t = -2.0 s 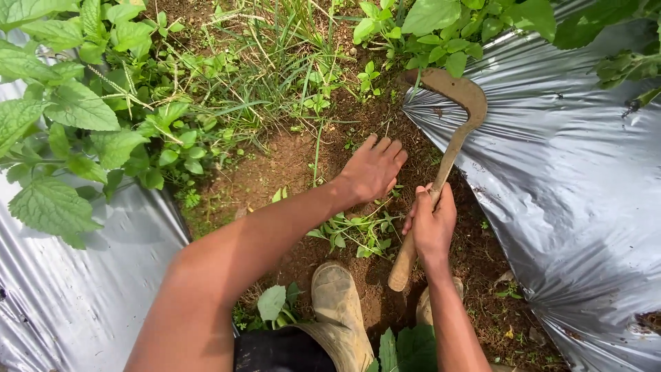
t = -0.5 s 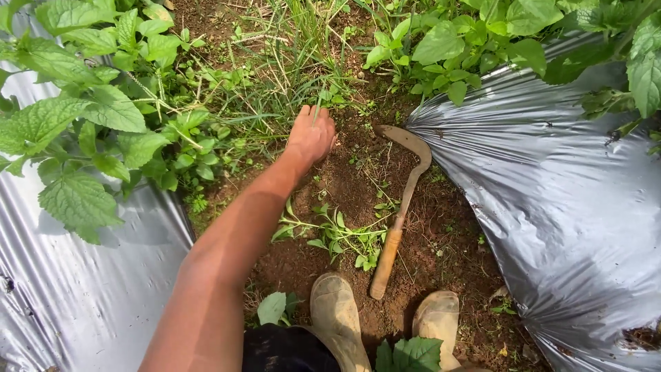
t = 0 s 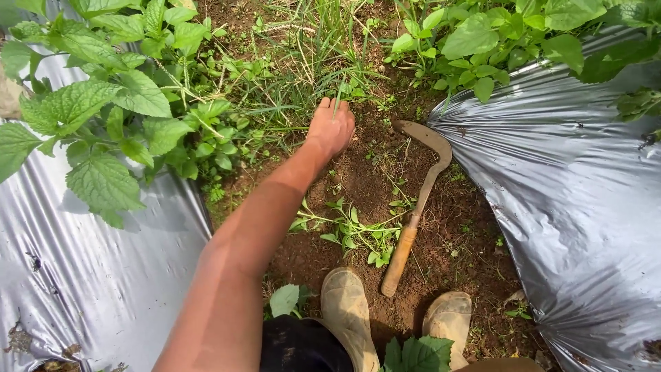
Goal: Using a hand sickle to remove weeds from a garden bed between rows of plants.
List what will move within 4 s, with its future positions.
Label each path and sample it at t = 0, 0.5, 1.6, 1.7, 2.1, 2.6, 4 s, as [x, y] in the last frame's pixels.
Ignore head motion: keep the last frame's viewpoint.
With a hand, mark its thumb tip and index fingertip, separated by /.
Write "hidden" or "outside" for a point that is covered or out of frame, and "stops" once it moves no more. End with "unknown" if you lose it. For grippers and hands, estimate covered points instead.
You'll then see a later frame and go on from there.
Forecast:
hand sickle with wooden handle: [423, 194] [423, 194] [439, 138] [392, 154] [389, 157] [388, 158] [393, 160]
clump of thin wiry grass: [299, 93] [299, 93] [285, 89] [284, 90] [283, 90] [280, 91] [275, 95]
left hand: [343, 122]/[340, 121] [355, 124]/[355, 116] [329, 100]/[334, 88] [332, 103]/[334, 96] [329, 102]/[326, 108] [327, 104]/[325, 107] [330, 117]/[327, 123]

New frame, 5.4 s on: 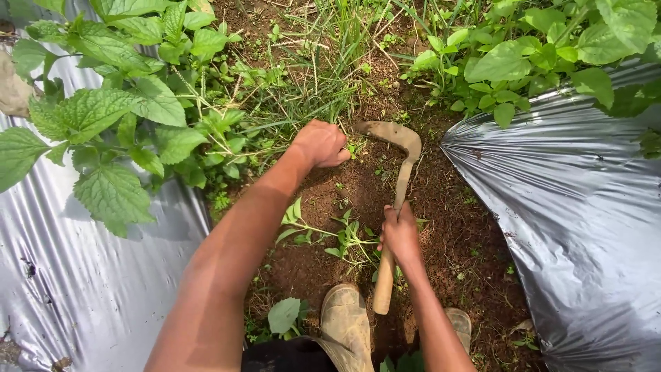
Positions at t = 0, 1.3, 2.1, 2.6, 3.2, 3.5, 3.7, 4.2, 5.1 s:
hand sickle with wooden handle: [400, 196] [435, 188] [404, 216] [395, 188] [383, 183] [374, 195] [380, 202] [385, 198] [382, 211]
clump of thin wiry grass: [299, 109] [307, 111] [298, 115] [297, 115] [280, 98] stops
left hand: [352, 147]/[328, 152] [347, 149]/[324, 152] [338, 155]/[315, 162] [328, 141]/[353, 127] [316, 143]/[310, 111] [315, 144]/[309, 110] [314, 143]/[309, 110] [313, 144]/[307, 114] [310, 145]/[307, 117]
right hand: [390, 208]/[385, 211] [411, 207]/[405, 210] [394, 233]/[391, 233] [384, 202]/[380, 202] [374, 195]/[368, 197] [369, 203]/[362, 206] [371, 216]/[367, 220] [375, 207]/[370, 210] [374, 222]/[369, 228]

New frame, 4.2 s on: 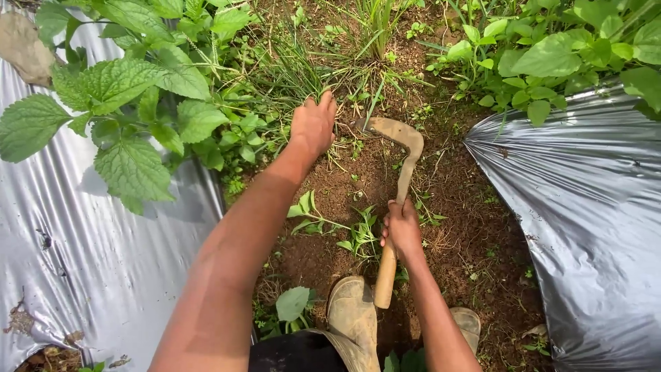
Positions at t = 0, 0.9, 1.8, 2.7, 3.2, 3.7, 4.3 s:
hand sickle with wooden handle: [402, 192] [398, 205] [392, 224] [407, 192] [389, 179] stops
right hand: [391, 201]/[386, 203] [389, 217]/[383, 222] [389, 239]/[384, 238] [390, 204]/[385, 206] [378, 184]/[370, 191] [384, 190]/[379, 195] [383, 191]/[376, 197]

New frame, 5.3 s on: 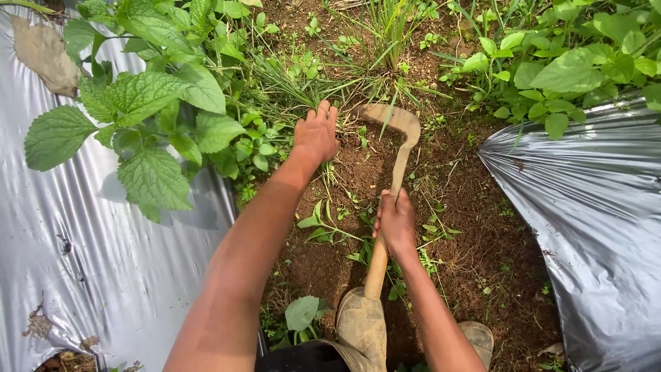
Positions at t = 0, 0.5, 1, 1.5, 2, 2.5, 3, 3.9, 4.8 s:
hand sickle with wooden handle: [397, 183] [403, 175] [421, 170] [408, 166] [397, 165] [463, 155] [385, 190] [450, 144] [421, 158]
clump of thin wiry grass: [301, 95] [301, 92] [298, 107] [294, 147] [296, 150] [288, 148] [284, 149] [288, 153] [288, 157]
left hand: [333, 137]/[331, 109] [323, 134]/[328, 111] [325, 142]/[326, 127] [329, 165]/[324, 151] [332, 168]/[325, 153] [327, 166]/[324, 155] [321, 164]/[321, 155] [329, 151]/[324, 153] [326, 155]/[328, 161]
right hand: [388, 192]/[380, 196] [390, 192]/[383, 192] [402, 185]/[398, 185] [400, 182]/[398, 184] [388, 187]/[386, 186] [435, 179]/[431, 180] [378, 207]/[375, 211] [424, 167]/[421, 168] [405, 177]/[400, 180]

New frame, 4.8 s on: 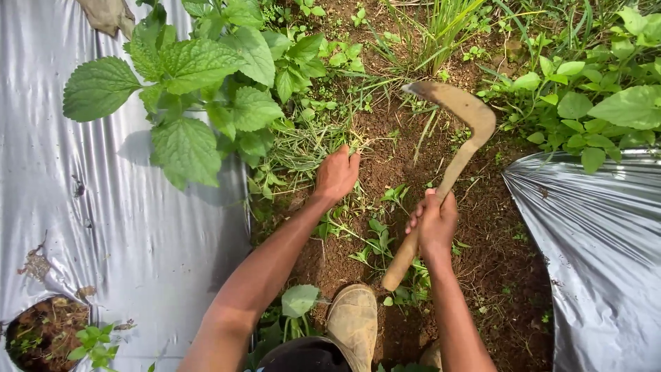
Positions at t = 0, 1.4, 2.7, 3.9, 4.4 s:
hand sickle with wooden handle: [451, 175] [466, 202] [414, 189] [427, 172] [411, 223]
clump of thin wiry grass: [312, 148] [308, 178] [340, 220] [370, 264] [368, 265]
left hand: [351, 153]/[351, 159] [385, 194]/[367, 180] [341, 168]/[342, 178] [374, 222]/[372, 213] [369, 207]/[359, 179]
right hand: [431, 191]/[425, 193] [452, 218]/[447, 222] [407, 200]/[404, 206] [418, 184]/[414, 187] [413, 241]/[408, 240]

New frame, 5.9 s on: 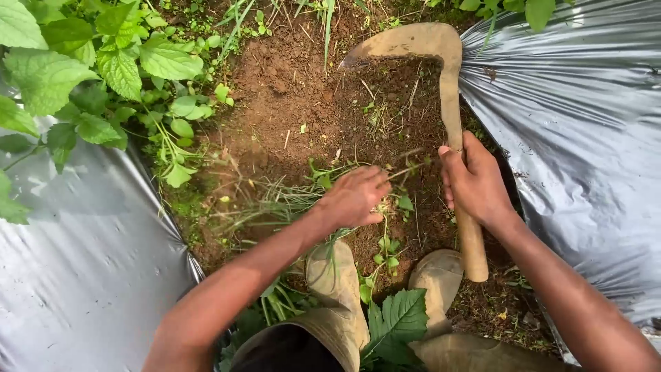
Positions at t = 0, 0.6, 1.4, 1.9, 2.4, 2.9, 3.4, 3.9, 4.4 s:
hand sickle with wooden handle: [453, 129] [465, 115] [497, 76] outside outside outside outside outside [397, 4]
tuft of tall long-bladed grass: outside outside outside outside outside outside [202, 2] [199, 9] [200, 12]
left hand: [377, 213]/[381, 185] [393, 134]/[365, 107] [336, 162]/[323, 139] [353, 92]/[352, 80] [355, 5]/outside outside outside outside/[299, 11] outside/[298, 9]
right hand: [446, 149]/[442, 158] [454, 140]/[448, 145] [495, 125]/[489, 107] [493, 10]/[485, 1] outside [397, 4]/outside outside [390, 15]/[390, 12] [390, 28]/[389, 31]

